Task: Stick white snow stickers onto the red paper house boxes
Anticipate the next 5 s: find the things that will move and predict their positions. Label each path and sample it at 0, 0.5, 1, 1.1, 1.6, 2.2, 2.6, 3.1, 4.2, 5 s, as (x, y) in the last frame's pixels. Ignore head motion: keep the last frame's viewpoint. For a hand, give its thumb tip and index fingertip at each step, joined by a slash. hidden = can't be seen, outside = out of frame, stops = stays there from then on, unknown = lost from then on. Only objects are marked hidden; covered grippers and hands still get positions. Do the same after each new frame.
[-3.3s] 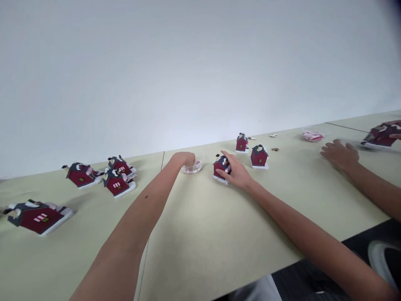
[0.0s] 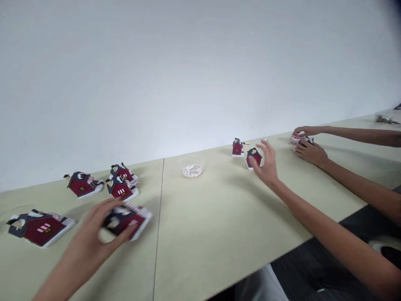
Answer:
red paper house box: (127, 222) (105, 227) (74, 233) stops
red paper house box: (254, 159) (253, 160) (239, 171) (229, 176) (206, 187) (206, 187) (206, 187) (206, 187) (206, 187) (197, 188)
white snow sticker: hidden hidden (254, 155) (254, 155) (252, 157) (215, 168) (213, 173) (208, 176) (204, 176) hidden
right hand: (250, 160)/(255, 145) (249, 160)/(253, 149) (234, 174)/(236, 159) (227, 180)/(227, 163) (252, 157)/(254, 158) (217, 168)/(218, 168) (215, 177)/(215, 174) (211, 181)/(210, 176) (208, 183)/(204, 174) (199, 196)/(197, 176)

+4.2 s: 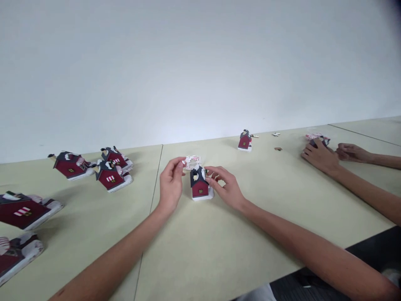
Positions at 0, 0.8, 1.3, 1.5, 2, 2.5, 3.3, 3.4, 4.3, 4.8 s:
red paper house box: (200, 183) (194, 183) (207, 175) (207, 175) (206, 179) (206, 178) (202, 192) (202, 193) (34, 218) (12, 221)
red paper house box: (318, 144) (318, 144) (318, 144) (318, 144) (318, 144) (318, 144) (318, 144) (318, 144) (230, 162) (226, 168)
pink striped awning sticker: (184, 163) (185, 171) (185, 175) (194, 181) (195, 183) (197, 183) hidden hidden hidden outside
left hand: (182, 162)/(185, 158) (184, 174)/(186, 170) (189, 176)/(189, 175) (200, 180)/(197, 180) (201, 182)/(195, 183) (202, 183)/(195, 183) (207, 203)/(210, 175) (207, 203)/(211, 175) (43, 214)/(27, 199) (181, 156)/(186, 155)
right hand: (207, 180)/(204, 169) (196, 193)/(196, 170) (207, 181)/(210, 163) (205, 183)/(209, 158) (206, 186)/(207, 161) (203, 186)/(208, 161) (202, 199)/(202, 164) (201, 201)/(202, 165) (230, 165)/(232, 149) (222, 172)/(227, 155)

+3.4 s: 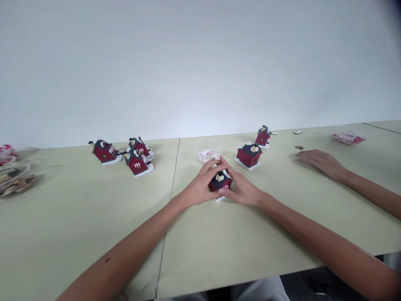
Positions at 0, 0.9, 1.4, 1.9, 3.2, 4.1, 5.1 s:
red paper house box: (221, 183) (82, 193) (63, 194) stops
red paper house box: (249, 156) (247, 158) (243, 162) (242, 162) (243, 162) (235, 165) (236, 170)
left hand: (225, 193)/(230, 167) (90, 189)/(76, 176) (200, 147)/(203, 148) (211, 152)/(209, 149) (218, 148)/(217, 147) (231, 169)/(227, 170) (233, 174)/(225, 160)
right hand: (219, 191)/(221, 157) (247, 159)/(249, 144) (239, 166)/(244, 150) (236, 169)/(240, 148) (236, 169)/(242, 144) (228, 175)/(236, 146) (233, 180)/(236, 148)

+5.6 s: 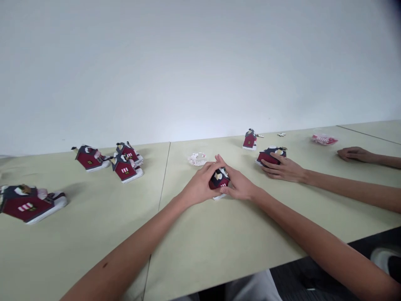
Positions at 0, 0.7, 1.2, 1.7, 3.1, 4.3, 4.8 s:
red paper house box: (219, 181) (86, 205) (83, 191) (82, 179) stops
red paper house box: (272, 158) (272, 158) (250, 153) (249, 152) (239, 159) (218, 162) (218, 164)
left hand: (225, 191)/(227, 168) (88, 201)/(80, 186) unknown
right hand: (218, 193)/(217, 157) (270, 139)/(271, 135) (256, 142)/(252, 142) (242, 150)/(246, 140) (227, 161)/(232, 140) (216, 170)/(222, 146) (215, 172)/(225, 145)

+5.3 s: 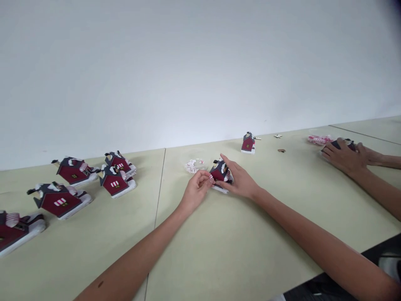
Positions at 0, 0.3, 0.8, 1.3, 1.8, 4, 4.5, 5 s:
white snow sticker: hidden hidden hidden hidden hidden (267, 141) (255, 136) (246, 137)
right hand: (218, 183)/(221, 155) (215, 186)/(219, 155) (214, 187)/(218, 156) (213, 187)/(220, 156) (215, 188)/(219, 158) (268, 137)/(267, 137) (256, 132)/(255, 132) (243, 136)/(242, 137)

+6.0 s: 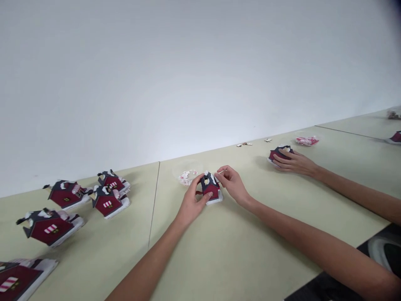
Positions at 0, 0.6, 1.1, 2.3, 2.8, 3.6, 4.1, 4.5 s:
white snow sticker: (219, 173) (216, 179) (215, 180) (215, 178) (214, 177) (216, 177) (213, 178) (212, 179)
pink striped awning sticker: hidden hidden hidden hidden hidden (194, 164) (201, 191) (199, 190)
left hand: (210, 191)/(205, 175) (212, 194)/(207, 176) (206, 189)/(204, 175) (192, 174)/(189, 170) (191, 176)/(187, 174) (193, 167)/(193, 166) (206, 196)/(202, 195) (200, 191)/(200, 191)
right hand: (216, 173)/(218, 173) (217, 173)/(217, 180) (210, 190)/(214, 177) (209, 189)/(210, 164) (209, 188)/(210, 165) (209, 189)/(210, 167) (206, 196)/(209, 165) (205, 196)/(211, 165)

